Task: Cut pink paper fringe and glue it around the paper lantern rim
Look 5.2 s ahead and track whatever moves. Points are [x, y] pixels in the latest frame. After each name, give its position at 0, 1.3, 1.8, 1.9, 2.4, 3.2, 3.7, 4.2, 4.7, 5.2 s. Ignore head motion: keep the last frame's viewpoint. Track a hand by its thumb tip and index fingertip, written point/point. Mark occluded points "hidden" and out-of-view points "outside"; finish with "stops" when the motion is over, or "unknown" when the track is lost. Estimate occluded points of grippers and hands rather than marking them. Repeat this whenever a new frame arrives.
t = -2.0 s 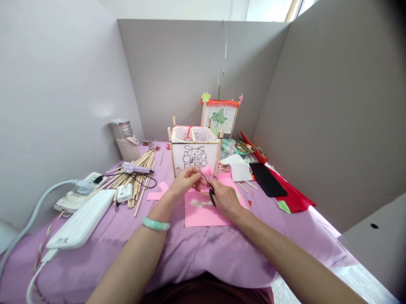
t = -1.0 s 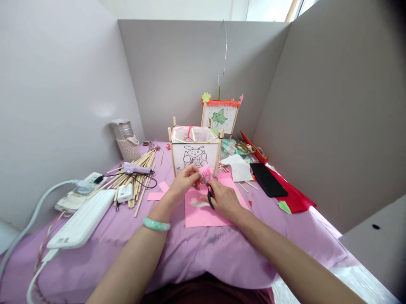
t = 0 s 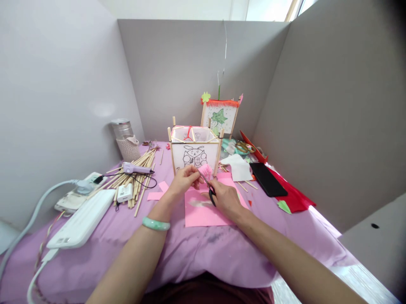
black-handled scissors: [210, 188] [210, 188] [210, 189] [210, 189] [210, 189] [225, 190] [232, 200] [232, 196] [237, 203] [237, 203]
pink paper fringe strip: [205, 171] [206, 172] [207, 172] [207, 172] [207, 172] [201, 174] [201, 180] [207, 188] [215, 183] [208, 186]
left hand: [203, 173]/[198, 175] [203, 174]/[200, 175] [203, 175]/[201, 177] [203, 175]/[201, 176] [204, 175]/[201, 177] [193, 172]/[191, 174] [195, 166]/[194, 175] [205, 182]/[200, 185] [205, 190]/[207, 186] [198, 188]/[201, 191]
right hand: [204, 192]/[208, 187] [203, 193]/[207, 188] [203, 192]/[208, 188] [204, 192]/[208, 188] [204, 192]/[208, 187] [224, 203]/[222, 185] [242, 210]/[229, 196] [237, 204]/[232, 193] [221, 188]/[221, 173] [216, 190]/[214, 179]

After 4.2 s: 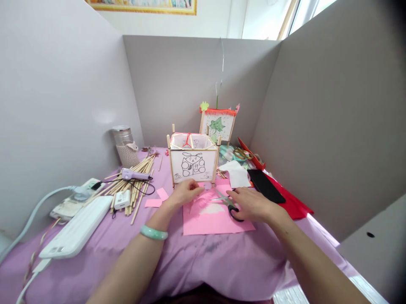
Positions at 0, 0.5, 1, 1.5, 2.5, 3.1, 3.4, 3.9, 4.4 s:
black-handled scissors: [230, 203] [239, 200] stops
pink paper fringe strip: [206, 195] [213, 190] [206, 193] [210, 189] [201, 208] [201, 198] stops
left hand: [204, 188]/[199, 192] [203, 197]/[205, 192] [197, 195]/[199, 198] [200, 189]/[202, 188] [205, 195]/[204, 197] [200, 189]/[199, 191] [194, 196]/[194, 198] [184, 188]/[185, 190] [185, 204]/[189, 203]
right hand: [235, 212]/[230, 200] [219, 195]/[220, 179] [214, 197]/[212, 186] [214, 190]/[216, 192] [219, 181]/[208, 187] [213, 187]/[218, 189] [214, 188]/[218, 193] [218, 191]/[218, 193] [217, 196]/[213, 193]

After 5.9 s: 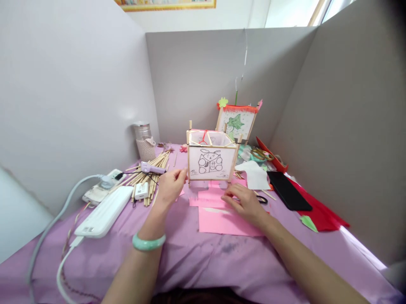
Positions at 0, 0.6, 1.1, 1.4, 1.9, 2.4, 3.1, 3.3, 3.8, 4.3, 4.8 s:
pink paper fringe strip: [208, 199] [199, 202] [199, 202] [199, 202] [193, 203] [196, 208] [192, 203] stops
lavender hot glue gun: [151, 169] [145, 168] [176, 160] [230, 204] [209, 203] [208, 203] [211, 202] [210, 202] [207, 203] stops
left hand: [186, 169]/[186, 181] [140, 183]/[144, 197] unknown
right hand: [222, 198]/[225, 201] [152, 174]/[151, 168] [171, 173]/[173, 168] [222, 213]/[219, 213] [203, 204]/[206, 220] [203, 204]/[204, 219] [206, 201]/[206, 216] [204, 203]/[206, 216] [201, 205]/[204, 221] stops

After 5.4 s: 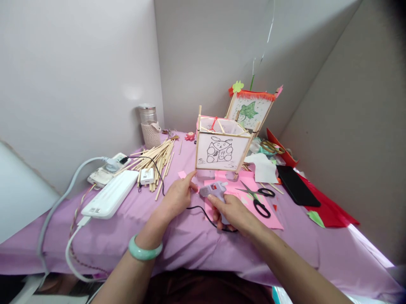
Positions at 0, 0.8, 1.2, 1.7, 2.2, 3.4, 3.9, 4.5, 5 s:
pink paper fringe strip: [197, 189] [218, 192] [221, 193] [222, 193] [201, 190] stops
lavender hot glue gun: [216, 193] [265, 203] [265, 205] [264, 206] [247, 188] [167, 157] [163, 157] [165, 161] [165, 161]
left hand: [188, 190]/[198, 172] [191, 190]/[201, 175] [192, 189]/[201, 175] [193, 190]/[201, 175] [193, 181]/[198, 171] [176, 161]/[175, 160] [164, 164]/[163, 162] [175, 177]/[174, 185] [168, 186]/[168, 194]
right hand: [208, 196]/[213, 212] [255, 202]/[256, 221] [254, 203]/[256, 224] [252, 204]/[256, 230] [242, 190]/[231, 202] [172, 149]/[169, 162] [230, 181]/[228, 186] [230, 193]/[234, 199] [230, 194]/[231, 198]

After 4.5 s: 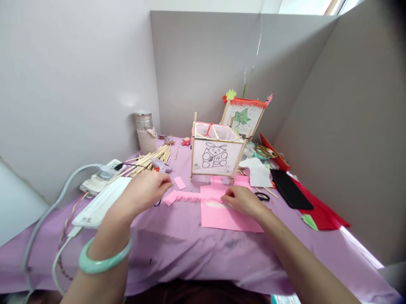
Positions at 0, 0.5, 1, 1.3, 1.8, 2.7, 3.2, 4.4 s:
pink paper fringe strip: [197, 197] [195, 196] [187, 196] [183, 198] [193, 218] [242, 237] [243, 235] [235, 198]
left hand: [170, 184]/[169, 191] [163, 193]/[163, 201] [173, 202]/[170, 207] [171, 201]/[170, 206] [170, 204]/[169, 208] [234, 218]/[237, 222] [232, 218]/[228, 215] [216, 184]/[219, 191]
right hand: [225, 198]/[229, 204] [226, 199]/[227, 203] [197, 192]/[197, 191] [198, 195]/[197, 196] [223, 207]/[216, 212] [234, 241]/[230, 258] [235, 239]/[228, 249] [242, 203]/[239, 203]

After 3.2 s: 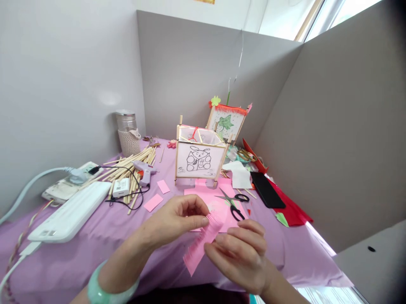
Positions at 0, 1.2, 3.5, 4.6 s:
pink paper fringe strip: [203, 241] [205, 199] [172, 180] [204, 148]
left hand: [211, 221]/[207, 218] [197, 188]/[201, 194] unknown
right hand: [214, 241]/[207, 253] [221, 206]/[219, 206] [191, 184]/[181, 176] [228, 150]/[228, 154]

